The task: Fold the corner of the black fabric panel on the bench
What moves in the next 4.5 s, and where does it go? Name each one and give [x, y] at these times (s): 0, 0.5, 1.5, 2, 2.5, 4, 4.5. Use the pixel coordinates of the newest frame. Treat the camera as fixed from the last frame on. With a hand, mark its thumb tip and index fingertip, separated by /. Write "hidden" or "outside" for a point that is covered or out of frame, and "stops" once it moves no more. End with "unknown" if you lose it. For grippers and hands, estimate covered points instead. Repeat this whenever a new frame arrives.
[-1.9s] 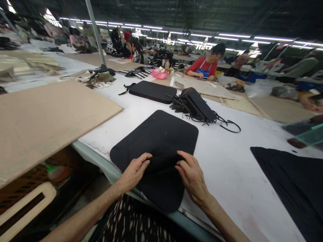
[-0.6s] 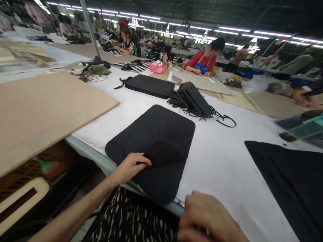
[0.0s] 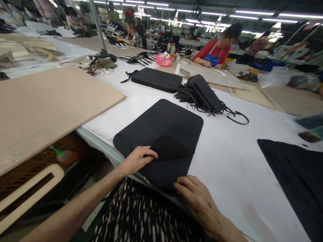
right hand: [182, 190]/[173, 189] [176, 179]/[181, 181] [180, 151]/[178, 149] [176, 177]/[178, 178] [175, 176]/[177, 178] [176, 171]/[177, 176] [184, 161]/[181, 162]

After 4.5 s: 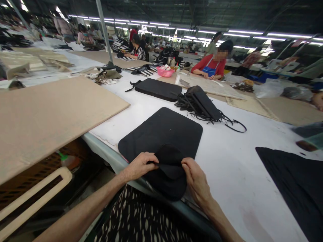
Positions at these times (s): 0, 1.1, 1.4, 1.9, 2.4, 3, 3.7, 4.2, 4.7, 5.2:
left hand: [158, 167]/[160, 167] [154, 159]/[158, 166] [157, 161]/[160, 166] [155, 158]/[159, 145] [152, 162]/[159, 168] [155, 158]/[161, 149] [153, 161]/[159, 168] [158, 168]/[160, 168] [159, 178]/[159, 167] [158, 161]/[159, 163]
right hand: [185, 165]/[183, 167] [181, 181]/[181, 182] [182, 170]/[182, 176] [186, 178]/[185, 175] [181, 175]/[181, 181] [186, 177]/[185, 175] [180, 183]/[181, 185] [180, 170]/[181, 178] [180, 165]/[183, 174] [187, 172]/[186, 166]

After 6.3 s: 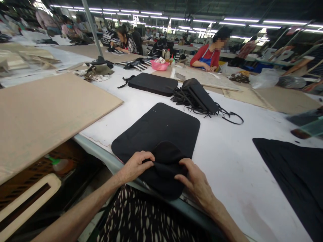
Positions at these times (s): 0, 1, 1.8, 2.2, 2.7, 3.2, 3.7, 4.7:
left hand: [154, 163]/[154, 164] [154, 163]/[156, 167] [156, 168]/[154, 171] [156, 169]/[152, 170] [156, 165]/[153, 168] [154, 159]/[155, 160] [150, 161]/[155, 168] [154, 163]/[156, 169]
right hand: [178, 173]/[180, 167] [180, 167]/[181, 176] [177, 172]/[175, 167] [176, 164]/[176, 171] [178, 166]/[176, 163] [179, 189]/[178, 179] [182, 171]/[178, 172] [181, 167]/[179, 166]

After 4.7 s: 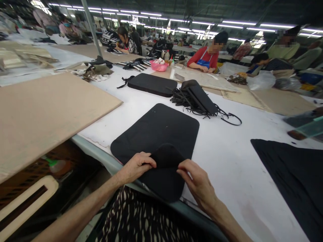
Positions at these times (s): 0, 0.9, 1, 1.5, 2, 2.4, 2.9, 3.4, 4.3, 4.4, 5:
left hand: [154, 165]/[156, 171] [155, 169]/[157, 170] [156, 170]/[156, 171] [151, 161]/[158, 149] [151, 167]/[155, 170] [152, 164]/[158, 161] [152, 160]/[156, 148] [151, 159]/[155, 145] [151, 158]/[154, 144] [152, 159]/[154, 145] [153, 164]/[157, 165]
right hand: [180, 168]/[179, 168] [178, 167]/[179, 174] [179, 166]/[179, 173] [177, 187]/[177, 184] [179, 173]/[179, 180] [186, 173]/[185, 171] [184, 185]/[180, 182] [184, 183]/[176, 180] [178, 159]/[174, 154] [175, 153]/[172, 151] [181, 178]/[179, 174]

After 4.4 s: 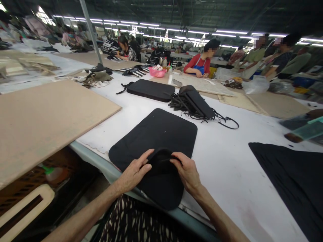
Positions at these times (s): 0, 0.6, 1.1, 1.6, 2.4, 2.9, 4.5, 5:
left hand: [150, 165]/[152, 150] [152, 170]/[156, 171] [152, 171]/[156, 174] [154, 171]/[149, 177] [153, 167]/[145, 175] [155, 177]/[148, 177] unknown
right hand: [173, 159]/[171, 156] [180, 185]/[178, 180] [176, 182]/[177, 188] [183, 171]/[184, 171] [180, 181]/[179, 188] [177, 174]/[180, 182] [173, 190]/[180, 176] [175, 169]/[175, 170]

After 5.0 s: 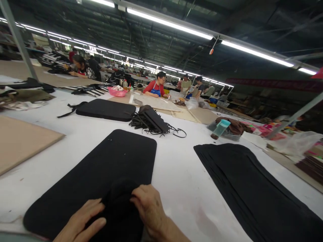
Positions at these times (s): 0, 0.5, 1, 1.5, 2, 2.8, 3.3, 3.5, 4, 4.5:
left hand: [104, 221]/[108, 206] [99, 216]/[109, 185] [102, 214]/[108, 185] [102, 214]/[108, 220] [100, 217]/[108, 221] [100, 208]/[111, 192] [103, 221]/[106, 222] [107, 223]/[105, 226] [107, 221]/[106, 227] [105, 214]/[103, 221]
right hand: [133, 197]/[133, 199] [144, 204]/[140, 191] [137, 224]/[131, 216] [134, 224]/[134, 220] [133, 209]/[135, 218] [134, 228]/[134, 226] [133, 211]/[136, 222] [132, 212]/[132, 218] [133, 216]/[134, 222] [133, 215]/[132, 196]

